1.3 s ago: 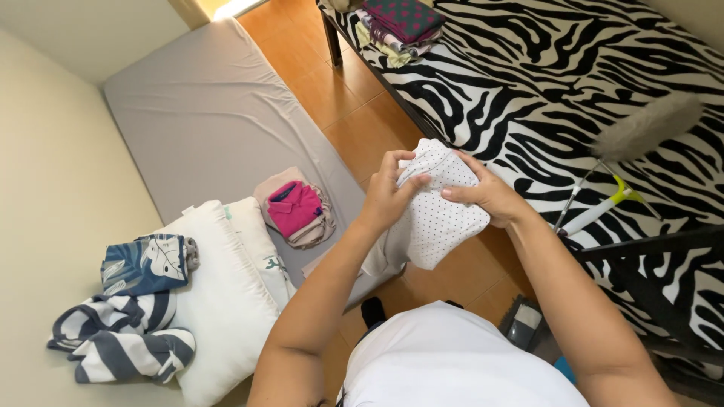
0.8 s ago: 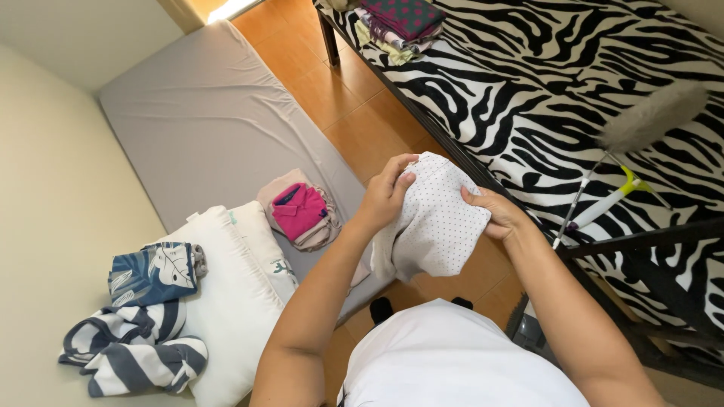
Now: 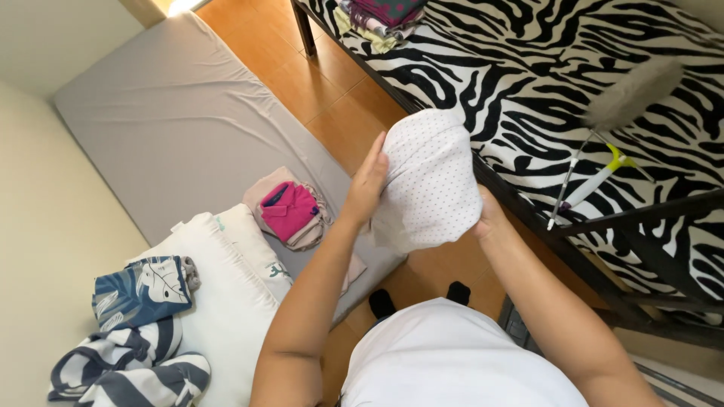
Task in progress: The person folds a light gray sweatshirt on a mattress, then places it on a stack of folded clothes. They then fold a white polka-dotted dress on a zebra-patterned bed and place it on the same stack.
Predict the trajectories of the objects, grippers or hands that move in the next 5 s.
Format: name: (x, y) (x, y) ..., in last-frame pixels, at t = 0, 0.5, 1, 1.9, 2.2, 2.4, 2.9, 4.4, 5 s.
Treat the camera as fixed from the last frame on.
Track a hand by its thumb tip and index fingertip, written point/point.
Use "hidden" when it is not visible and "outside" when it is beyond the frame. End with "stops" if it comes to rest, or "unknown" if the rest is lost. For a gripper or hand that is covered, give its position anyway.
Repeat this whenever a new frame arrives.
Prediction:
white polka-dotted dress: (428, 183) (424, 196) (422, 163) (439, 125) (457, 114) (469, 113) (505, 99) (508, 95) (502, 97)
left hand: (386, 158)/(378, 130) (406, 183)/(401, 152) (404, 153)/(388, 133) (416, 111)/(411, 102) (465, 92)/(453, 85) (478, 69)/(465, 66) (484, 90)/(490, 66) (501, 89)/(487, 84) (487, 95)/(497, 77)
right hand: (458, 176)/(439, 173) (468, 153)/(449, 149) (454, 170)/(488, 153) (459, 151)/(496, 90) (466, 127)/(481, 55) (483, 105)/(490, 78) (523, 89)/(514, 85) (509, 92)/(522, 102) (524, 77)/(529, 80)

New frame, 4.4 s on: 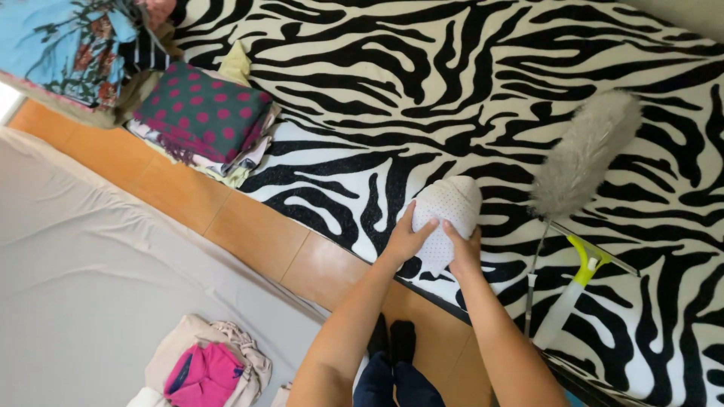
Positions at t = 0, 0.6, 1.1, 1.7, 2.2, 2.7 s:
white polka-dotted dress: (446, 219) (439, 228) (438, 221) (433, 215) (430, 227) (428, 228)
left hand: (434, 221)/(415, 203) (419, 223)/(424, 199) (406, 200)/(410, 190) (456, 234)/(458, 211) (466, 251)/(459, 225) (464, 257)/(447, 219)
right hand: (445, 225)/(466, 214) (458, 201)/(466, 199) (479, 199)/(481, 208) (471, 204)/(479, 198) (475, 227)/(477, 234) (459, 201)/(474, 195)

